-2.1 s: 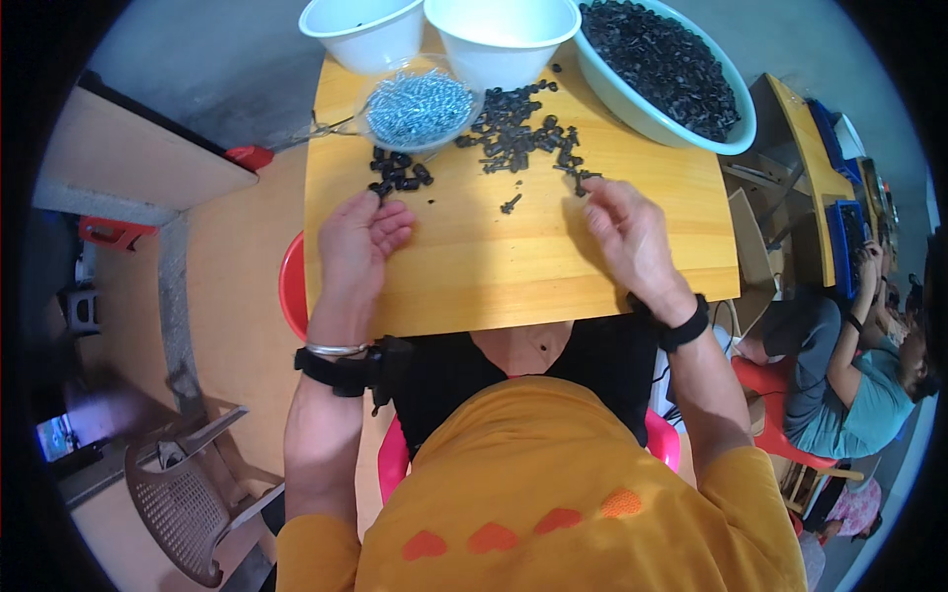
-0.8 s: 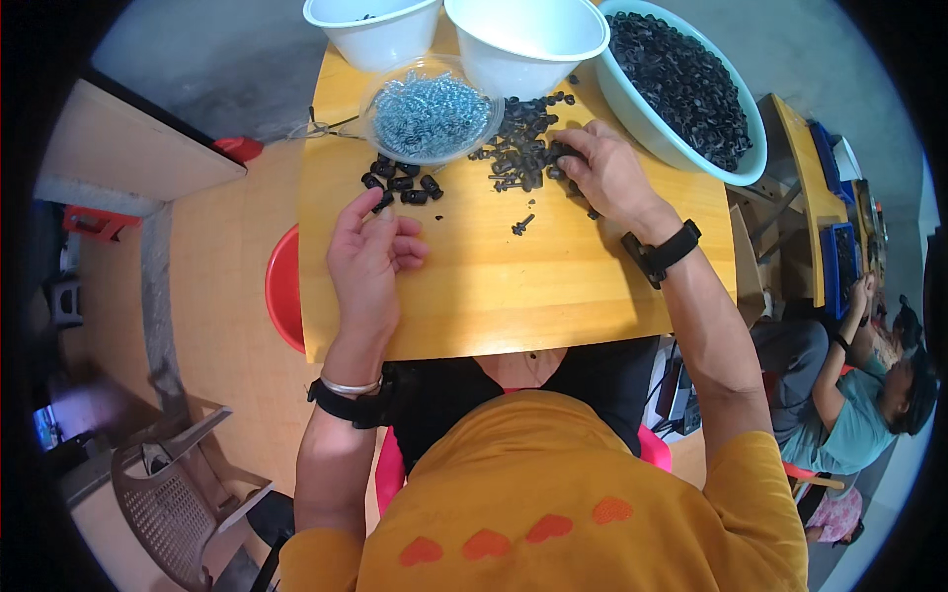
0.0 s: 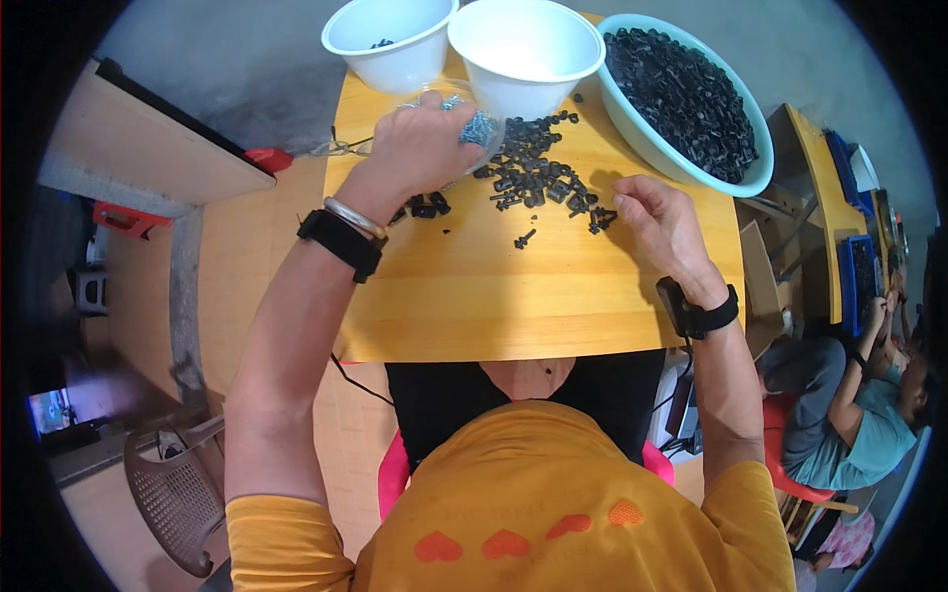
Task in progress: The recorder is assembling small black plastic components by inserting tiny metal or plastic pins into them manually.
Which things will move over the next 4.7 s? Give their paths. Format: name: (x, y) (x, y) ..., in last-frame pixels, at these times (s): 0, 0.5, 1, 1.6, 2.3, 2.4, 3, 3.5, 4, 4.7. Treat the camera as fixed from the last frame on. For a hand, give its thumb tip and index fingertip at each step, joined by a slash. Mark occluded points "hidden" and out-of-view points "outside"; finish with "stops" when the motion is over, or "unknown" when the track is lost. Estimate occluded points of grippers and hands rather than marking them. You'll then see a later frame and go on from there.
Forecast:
small bunch of metal springs: hidden hidden (416, 129) (482, 159) (559, 202) (557, 203) stops
small metal spring: hidden hidden hidden hidden hidden hidden (601, 228) (603, 227) (607, 230) (547, 284)
left hand: (466, 148)/(466, 113) (445, 146)/(463, 119) (427, 107)/(428, 107) (566, 220)/(566, 216) (547, 215)/(557, 185) (542, 209)/(548, 182) (488, 236)/(490, 234) (513, 181)/(512, 173) (520, 182)/(514, 177) (509, 272)/(532, 277)
right hand: (625, 200)/(623, 197) (629, 201)/(627, 199) (612, 221)/(611, 216) (580, 194)/(568, 193) (611, 200)/(603, 201) (611, 215)/(608, 216) (605, 231)/(606, 237) (607, 229)/(598, 226) (610, 232)/(603, 225) (557, 288)/(554, 277)

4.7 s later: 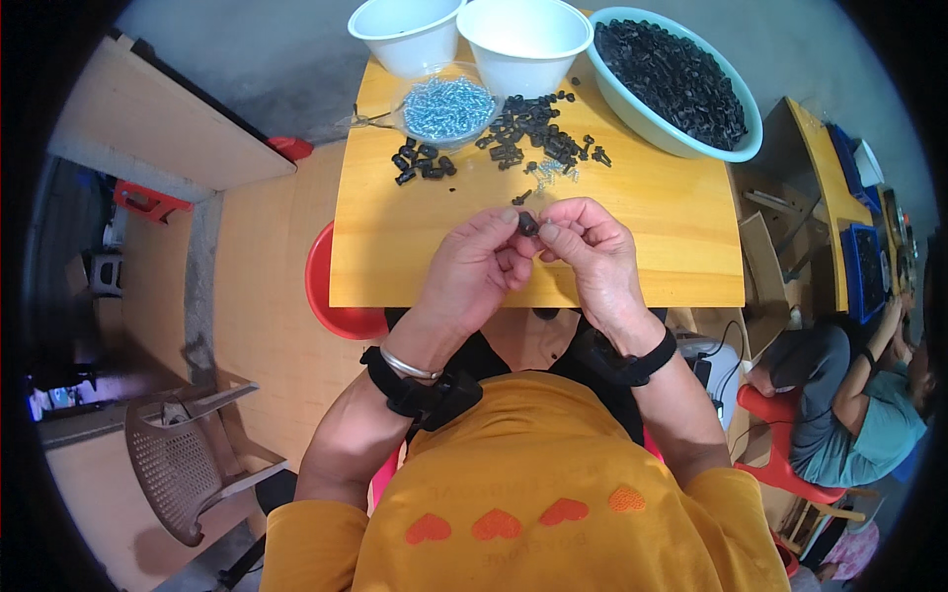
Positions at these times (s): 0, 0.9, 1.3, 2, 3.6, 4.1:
black plastic cord lock housing: (527, 223) (536, 233) (540, 230) (533, 230) (506, 221) (504, 216)
left hand: (504, 213)/(525, 219) (530, 238)/(542, 226) (534, 233)/(544, 226) (527, 237)/(535, 229) (501, 221)/(512, 221) (499, 216)/(510, 216)
right hand: (548, 228)/(545, 219) (548, 220)/(543, 215) (559, 216)/(557, 205) (546, 222)/(544, 215) (592, 185)/(593, 187) (555, 170)/(549, 162)

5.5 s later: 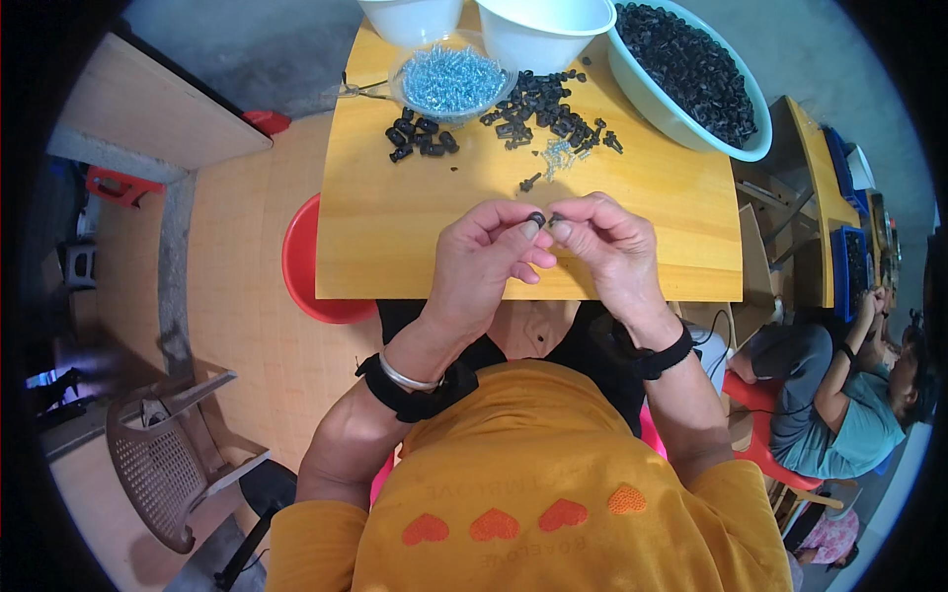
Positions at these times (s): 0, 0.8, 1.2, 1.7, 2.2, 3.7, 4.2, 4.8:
black plastic cord lock housing: (535, 221) (545, 221) (536, 220) (534, 224) (533, 229) (537, 226) (538, 228) (466, 193)
black plastic plunger pin: (555, 219) (548, 210) (539, 208) (536, 215) (533, 220) (537, 217) (539, 220) hidden
left hand: (529, 227)/(538, 216) (541, 230)/(544, 217) (534, 226)/(538, 216) (530, 229)/(535, 225) (527, 230)/(535, 232) (533, 227)/(540, 232) (531, 231)/(539, 230) (521, 229)/(530, 237)
right hand: (561, 226)/(553, 212) (559, 221)/(553, 201) (552, 220)/(545, 203) (550, 230)/(545, 207) (526, 255)/(538, 212) (532, 253)/(539, 214) (537, 247)/(545, 215) (528, 252)/(530, 229)

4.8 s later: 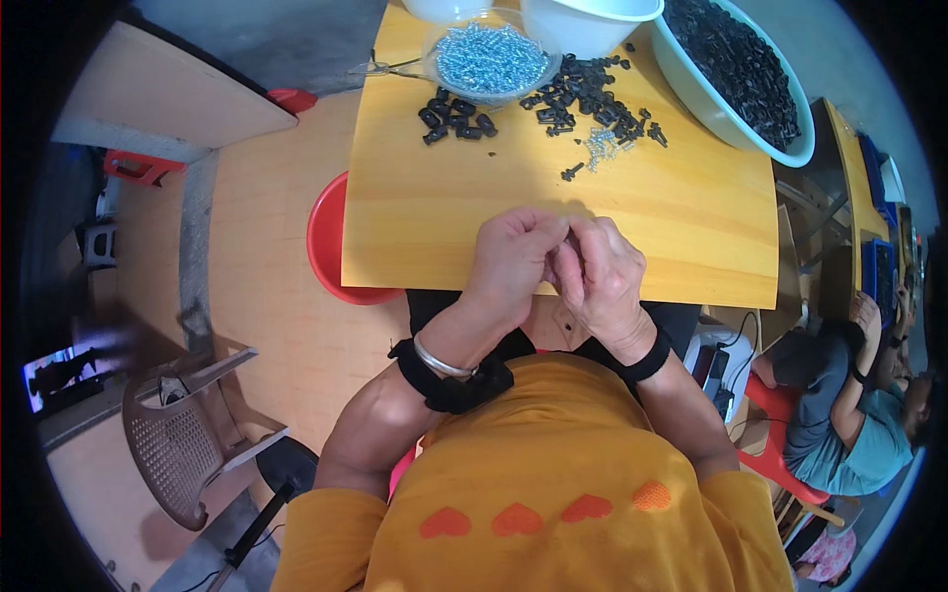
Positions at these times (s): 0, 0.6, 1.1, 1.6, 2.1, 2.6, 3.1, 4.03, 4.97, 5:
black plastic cord lock housing: (504, 180) (442, 151) hidden hidden hidden hidden hidden hidden hidden hidden
black plastic cord lock housing: hidden hidden (619, 132) (626, 114) (594, 198) (600, 232) (565, 244) (569, 236) (590, 234) (590, 233)
small metal spring: hidden hidden hidden (640, 209) (640, 209) (640, 209) (640, 209) (622, 180) (602, 230) (602, 229)
left hand: (560, 221)/(570, 229) (437, 138)/(438, 142) (494, 151)/(491, 141) (544, 164)/(547, 160) (577, 190)/(585, 209) (591, 232)/(601, 226) (569, 254)/(570, 245) (571, 245)/(576, 235) (591, 248)/(596, 240) (592, 245)/(596, 235)
right hand: (567, 245)/(570, 222) (648, 201)/(648, 177) (638, 135)/(629, 125) (638, 123)/(635, 112) (606, 216)/(598, 207) (614, 237)/(606, 233) (665, 243)/(665, 241) (636, 183)/(636, 181) (609, 227)/(613, 244) (610, 221)/(613, 239)

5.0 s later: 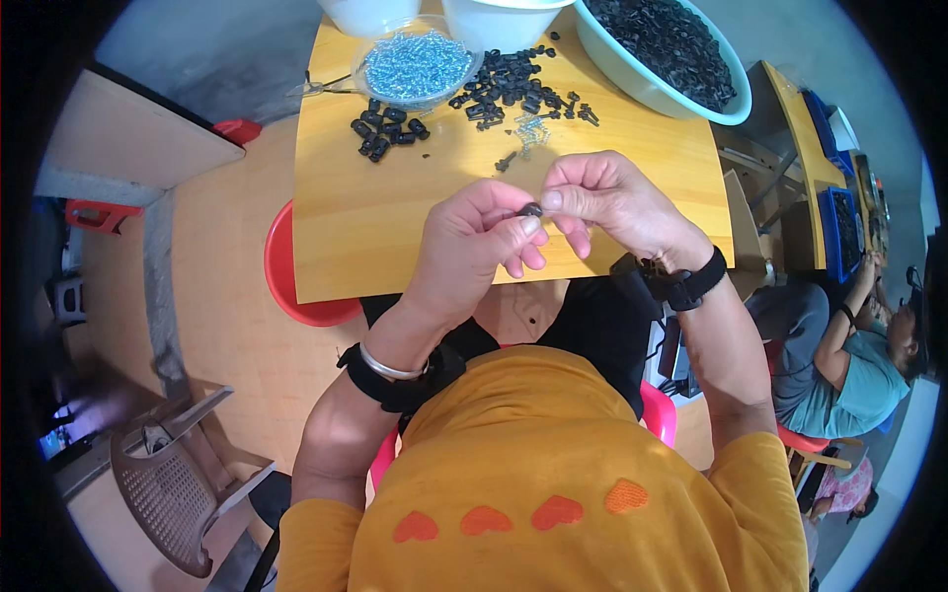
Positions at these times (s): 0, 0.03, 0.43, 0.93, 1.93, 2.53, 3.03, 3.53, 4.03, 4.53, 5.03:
black plastic cord lock housing: (530, 212) (530, 210) (524, 197) (510, 178) (588, 221) (488, 163) (501, 162) (545, 187) (536, 187) stops
black plastic plunger pin: hidden hidden hidden hidden hidden (589, 113) (583, 109) (555, 156) (541, 173) (534, 177) (536, 182)
left hand: (533, 224)/(537, 216) (533, 221)/(536, 212) (532, 204)/(533, 199) (510, 183)/(515, 179) (579, 224)/(591, 220) (482, 166)/(491, 163) (496, 165)/(502, 162) (544, 194)/(547, 187) (534, 195)/(538, 196) (533, 190)/(534, 196) unknown
right hand: (547, 201)/(553, 218) (547, 195)/(552, 213) (537, 190)/(532, 210) (562, 149)/(563, 161) (521, 131)/(518, 126) (606, 97)/(601, 96) (584, 95)/(576, 89) (566, 162)/(560, 148) (549, 178)/(546, 165) (550, 180)/(548, 173) (550, 186)/(546, 178)

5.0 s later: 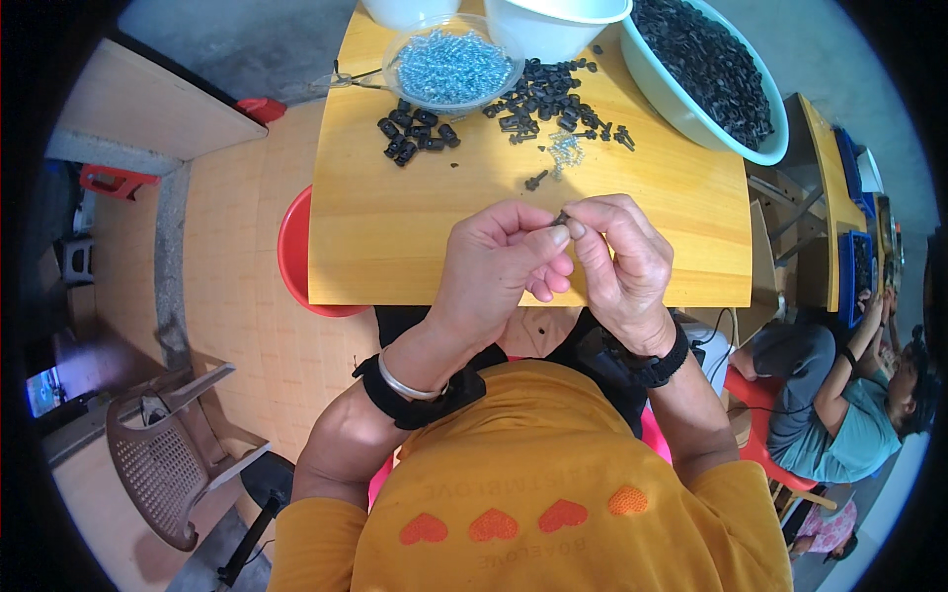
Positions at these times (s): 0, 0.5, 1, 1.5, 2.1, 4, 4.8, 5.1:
black plastic cord lock housing: (558, 223) (553, 224) (547, 230) (545, 229) (393, 134) hidden hidden hidden
black plastic cord lock housing: hidden hidden hidden hidden hidden (552, 228) (519, 208) (511, 203)
right hand: (579, 223)/(576, 214) (556, 252)/(564, 217) (548, 251)/(559, 226) (541, 250)/(554, 218) (634, 144)/(626, 139) (565, 239)/(568, 232) (606, 178)/(601, 181) (609, 159)/(604, 152)

